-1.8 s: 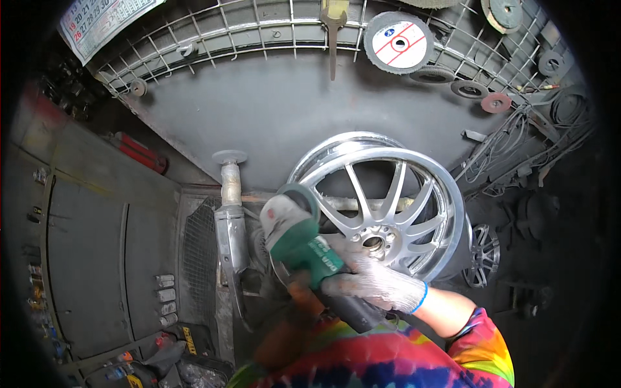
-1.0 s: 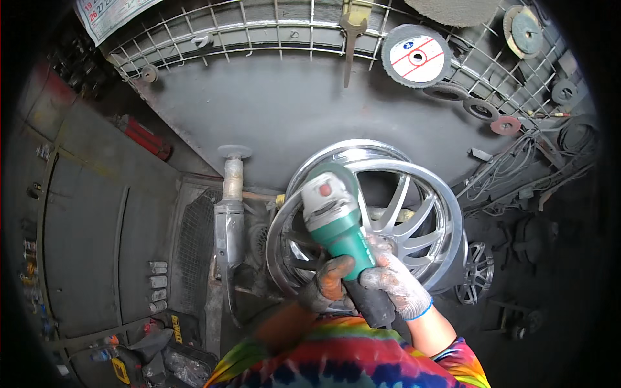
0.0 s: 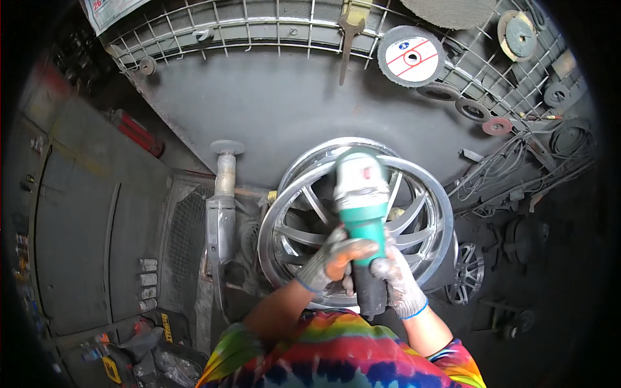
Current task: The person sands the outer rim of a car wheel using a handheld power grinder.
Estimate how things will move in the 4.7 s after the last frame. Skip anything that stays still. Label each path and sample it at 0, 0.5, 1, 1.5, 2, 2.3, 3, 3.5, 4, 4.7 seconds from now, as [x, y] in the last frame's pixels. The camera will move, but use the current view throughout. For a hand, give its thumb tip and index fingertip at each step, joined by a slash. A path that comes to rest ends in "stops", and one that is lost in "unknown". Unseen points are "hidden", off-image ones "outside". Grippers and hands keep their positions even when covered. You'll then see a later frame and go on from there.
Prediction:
green angle grinder: [366, 231] [310, 262] [401, 231] [319, 255] [327, 253] [304, 259] [366, 222] [334, 232] [398, 211] [321, 247]
left hand: [366, 248]/[378, 230] [318, 279]/[335, 249] [405, 239]/[410, 223] [314, 269]/[343, 243] [326, 276]/[355, 239] [274, 268]/[326, 242] [358, 228]/[383, 215] [312, 230]/[360, 220] [385, 194]/[407, 205] [319, 258]/[333, 232]
right hand: [371, 268]/[351, 241] [322, 294]/[309, 261] [400, 260]/[371, 245] [328, 282]/[318, 246] [337, 294]/[326, 255] [315, 294]/[304, 249] [391, 258]/[364, 244] [348, 265]/[337, 250] [418, 232]/[377, 232] [334, 275]/[329, 266]

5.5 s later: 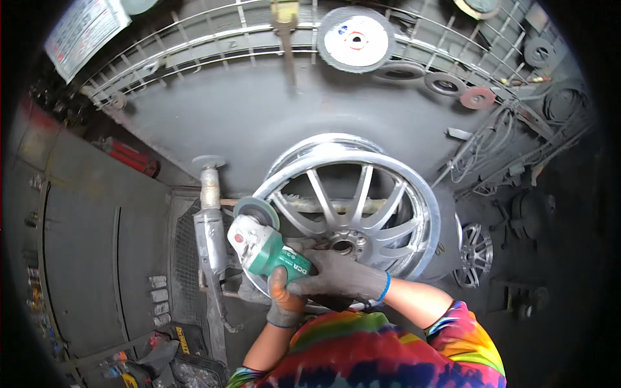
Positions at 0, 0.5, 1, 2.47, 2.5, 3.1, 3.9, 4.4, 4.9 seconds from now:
green angle grinder: [283, 262] [401, 238] [271, 263] [286, 246] [295, 238] [262, 267] [312, 242] [251, 250] [287, 235]
left hand: [281, 268]/[294, 244] [400, 257]/[402, 230] [259, 278]/[290, 248] [270, 252]/[319, 234] [283, 244]/[328, 229] [264, 280]/[283, 242] [308, 257]/[344, 228] [232, 243]/[277, 214] [253, 234]/[314, 221]
right hand: [296, 288]/[299, 269] [393, 261]/[370, 252] [287, 295]/[274, 274] [295, 283]/[283, 254] [309, 275]/[296, 249] [281, 302]/[264, 257] [321, 297]/[309, 256] [261, 272]/[260, 252] [304, 273]/[294, 244]

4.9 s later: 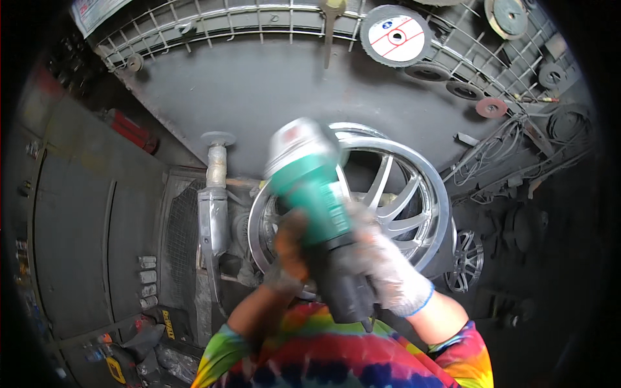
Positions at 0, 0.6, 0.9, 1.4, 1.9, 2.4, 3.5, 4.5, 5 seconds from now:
green angle grinder: [322, 211] [385, 200] [360, 214] [320, 227] [376, 227] [333, 227] [414, 225] [413, 220] [293, 230]
left hand: [288, 207]/[350, 199] [372, 198]/[388, 198] [358, 222]/[366, 207] [310, 236]/[339, 216] [381, 249]/[383, 222] [336, 236]/[349, 216] [423, 227]/[417, 217] [416, 217]/[414, 217] [259, 228]/[321, 221]
right hand: [341, 251]/[321, 223] [391, 239]/[358, 225] [371, 250]/[353, 223] [327, 263]/[315, 236] [370, 268]/[351, 238] [337, 261]/[329, 230] [402, 256]/[383, 236] [417, 248]/[378, 236] [305, 244]/[284, 233]

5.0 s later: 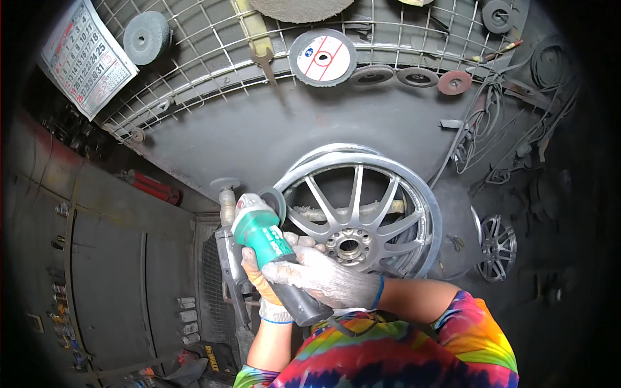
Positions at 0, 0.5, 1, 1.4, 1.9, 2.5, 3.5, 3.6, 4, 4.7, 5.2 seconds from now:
green angle grinder: [270, 250] [339, 215] [295, 220] [393, 225] [302, 238] [329, 234] [366, 249] [339, 258] [282, 294] [309, 268] [276, 264]
left hand: [241, 252]/[293, 240] [317, 208]/[351, 204] [265, 209]/[318, 211] [394, 234]/[398, 232] [295, 249]/[316, 226] [330, 251]/[351, 228] [371, 271]/[374, 243] [342, 277]/[354, 249] [280, 317]/[291, 278] [309, 278]/[318, 257] [267, 273]/[291, 253]
right hand: [270, 259]/[270, 255] [347, 246]/[319, 237] [300, 245]/[288, 238] [394, 260]/[357, 245] [308, 259]/[302, 249] [331, 262]/[327, 245] [415, 265]/[406, 260] [417, 253]/[402, 251] [412, 224]/[401, 228] [324, 302]/[313, 290] [291, 285]/[283, 273]

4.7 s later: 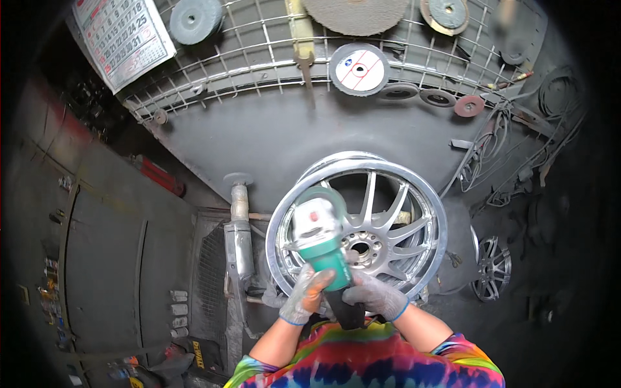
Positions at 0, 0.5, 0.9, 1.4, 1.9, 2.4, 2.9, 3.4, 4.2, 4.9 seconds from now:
green angle grinder: [328, 262] [295, 256] [396, 230] [290, 262] [364, 215] [289, 260] [323, 225] [297, 225] [338, 211] [297, 251]
left hand: [329, 270]/[336, 253] [286, 263]/[311, 247] [398, 236]/[397, 223] [270, 264]/[304, 248] [360, 220]/[375, 213] [266, 268]/[308, 251] [312, 231]/[348, 219] [271, 219]/[313, 217] [320, 210]/[355, 207] [296, 261]/[317, 239]
right hand: [340, 296]/[329, 284] [309, 277]/[298, 266] [395, 251]/[359, 253] [300, 278]/[295, 263] [370, 250]/[347, 241] [298, 279]/[290, 267] [337, 263]/[326, 252] [307, 252]/[299, 249] [341, 272]/[336, 252] [307, 277]/[302, 262]

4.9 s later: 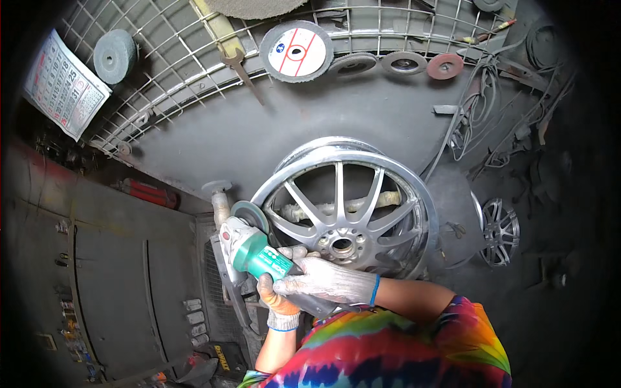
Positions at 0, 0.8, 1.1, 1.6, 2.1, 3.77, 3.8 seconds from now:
green angle grinder: [268, 264] [276, 248] [324, 224] [322, 236] [345, 218] [254, 290] [262, 285]
left hand: [264, 278]/[286, 249] [277, 264]/[291, 233] [340, 237]/[340, 215] [333, 260]/[345, 229] [361, 238]/[358, 218] [246, 318]/[277, 291] [257, 317]/[284, 281]
right hand: [284, 288]/[279, 270] [288, 273]/[283, 248] [333, 250]/[317, 246] [324, 271]/[314, 254] [347, 252]/[326, 251] [341, 290]/[338, 269] [328, 307]/[322, 283]

